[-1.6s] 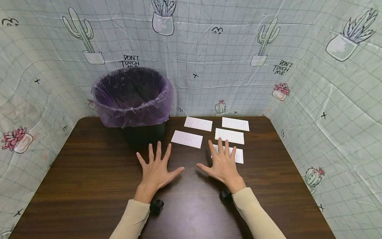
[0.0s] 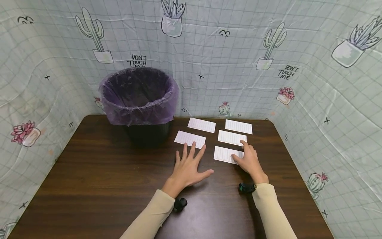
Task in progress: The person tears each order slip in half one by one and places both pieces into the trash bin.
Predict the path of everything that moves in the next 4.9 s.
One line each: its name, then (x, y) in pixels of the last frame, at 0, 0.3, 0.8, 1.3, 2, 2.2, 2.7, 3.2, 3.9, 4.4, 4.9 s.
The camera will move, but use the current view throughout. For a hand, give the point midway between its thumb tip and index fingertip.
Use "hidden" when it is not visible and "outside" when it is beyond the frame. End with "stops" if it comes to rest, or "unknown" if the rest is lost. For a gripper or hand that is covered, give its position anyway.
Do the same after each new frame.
white lined order slip: (229, 155) (227, 156) (225, 159) (214, 160) (197, 161) (195, 160) (192, 160) (192, 160) (190, 161) stops
left hand: (210, 157) (211, 157) (210, 156) (204, 153) (194, 148) (194, 150) (192, 154) (193, 153) (190, 153) stops
right hand: (238, 147) (235, 151) (231, 157) (221, 154) (203, 154) (201, 154) (196, 154) stops

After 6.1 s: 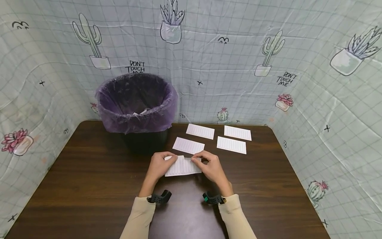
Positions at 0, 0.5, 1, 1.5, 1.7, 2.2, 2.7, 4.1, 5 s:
white lined order slip: (183, 166) (186, 163) (186, 162) (186, 162) (185, 162) (183, 162) (176, 159) (173, 159) (173, 156)
left hand: (178, 156) (181, 156) (178, 154) (176, 156) (175, 155) (175, 154) (171, 152) stops
right hand: (193, 159) (198, 155) (200, 154) (200, 155) (201, 156) (201, 156) (203, 156) (209, 154) (206, 153)

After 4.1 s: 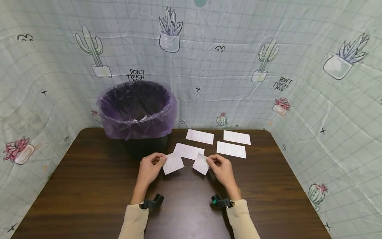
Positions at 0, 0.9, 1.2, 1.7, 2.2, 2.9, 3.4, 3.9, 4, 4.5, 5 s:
white lined order slip: (173, 163) (173, 160) (171, 160) (160, 153) (153, 140) (145, 125) (135, 113) (129, 106) stops
torn half of lined slip: (201, 164) (199, 163) (195, 162) (191, 155) (184, 141) (171, 120) (165, 109) (160, 103) (160, 102) (155, 98) (154, 95)
left hand: (168, 156) (170, 156) (167, 154) (155, 145) (149, 132) (143, 117) (132, 106) (123, 98) stops
right hand: (208, 158) (205, 157) (203, 155) (197, 148) (190, 134) (179, 113) (174, 102) (169, 97) (168, 96) (163, 93) (162, 92)

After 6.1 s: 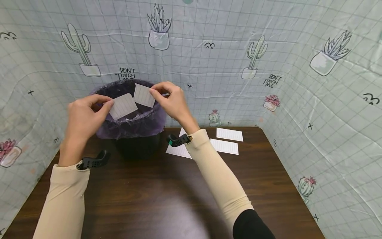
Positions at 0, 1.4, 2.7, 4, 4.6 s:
left hand: (115, 100) (117, 105) (115, 106) (151, 137) (161, 148)
right hand: (153, 91) (146, 91) (146, 90) (179, 106) (189, 137)

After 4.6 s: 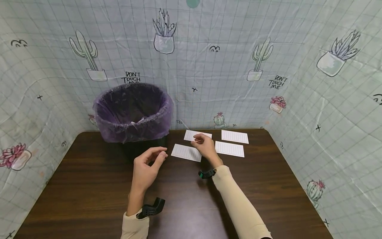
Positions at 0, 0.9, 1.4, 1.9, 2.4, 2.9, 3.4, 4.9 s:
white lined order slip: (186, 153) (184, 154) (185, 157) (186, 166) (186, 170) (184, 172) (185, 174) (184, 175)
left hand: (167, 150) (170, 151) (172, 153) (177, 157) (179, 158) (181, 161) (182, 164) (184, 167)
right hand: (194, 139) (192, 150) (192, 152) (192, 158) (191, 162) (189, 164) (189, 166) (188, 167)

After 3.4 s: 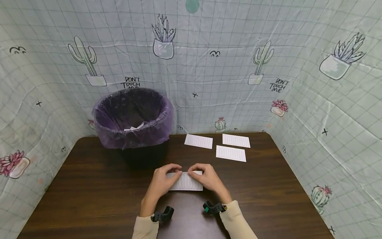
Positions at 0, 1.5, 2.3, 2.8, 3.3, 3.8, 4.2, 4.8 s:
left hand: (182, 169) (185, 172) (184, 173) (183, 174) (182, 174) (178, 170) (174, 169) (173, 169)

